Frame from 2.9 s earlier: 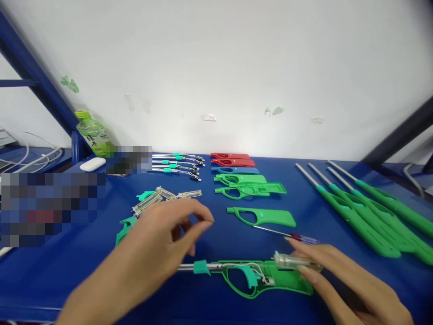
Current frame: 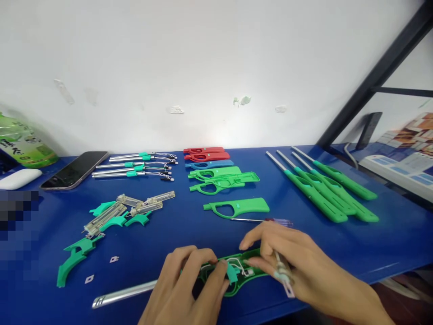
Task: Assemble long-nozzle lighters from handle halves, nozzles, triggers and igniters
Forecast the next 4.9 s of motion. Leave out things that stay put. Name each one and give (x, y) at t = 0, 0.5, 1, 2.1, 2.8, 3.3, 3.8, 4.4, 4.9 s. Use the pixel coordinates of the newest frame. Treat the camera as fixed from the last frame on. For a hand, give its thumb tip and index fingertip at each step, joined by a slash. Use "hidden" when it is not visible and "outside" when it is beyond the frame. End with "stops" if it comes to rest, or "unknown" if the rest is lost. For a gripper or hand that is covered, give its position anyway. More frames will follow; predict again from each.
green lighter body with metal nozzle and trigger: (233, 270) (233, 273) (234, 272) (241, 274) (242, 276) (241, 278) (241, 276) (239, 279) (246, 277)
clear plastic gas tank: (282, 269) (279, 299) (276, 285) (266, 251) (266, 256) (266, 262) (266, 255) (265, 263) (267, 253)
right hand: (254, 259)/(274, 268) (252, 261)/(251, 272) (250, 252)/(257, 274) (264, 253)/(258, 253) (261, 259)/(256, 259) (259, 267)/(253, 261) (262, 256)/(255, 254) (261, 270)/(251, 256) (264, 253)/(255, 251)

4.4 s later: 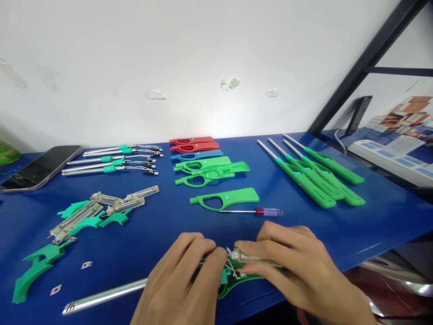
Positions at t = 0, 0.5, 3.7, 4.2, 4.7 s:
clear plastic gas tank: (252, 258) (254, 247) (253, 266) stops
right hand: (247, 266)/(237, 252) (252, 248)/(242, 246) (268, 267)/(242, 257) stops

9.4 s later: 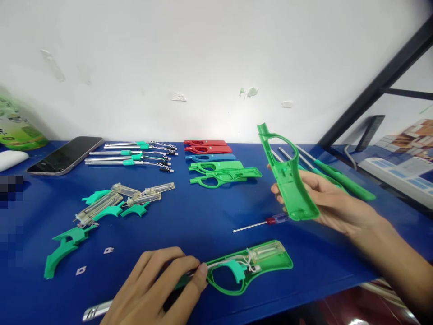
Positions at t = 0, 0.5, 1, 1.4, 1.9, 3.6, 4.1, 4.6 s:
green handle cover half: hidden (294, 178) (267, 253) (249, 263) (249, 265) (249, 263) (247, 263) (250, 269)

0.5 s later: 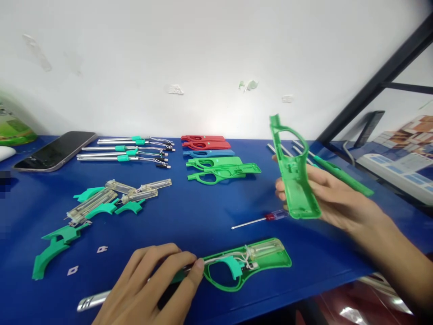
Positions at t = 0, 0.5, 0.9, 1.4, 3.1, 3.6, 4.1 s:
green handle cover half: (294, 173) (266, 250) (248, 261) (247, 263) (248, 260) (245, 260) (248, 266)
right hand: (309, 183)/(271, 168) (290, 257)/(268, 231) (291, 277)/(263, 254) (288, 275)/(256, 256) (279, 264)/(249, 248) (278, 267)/(247, 248) (280, 271)/(249, 256)

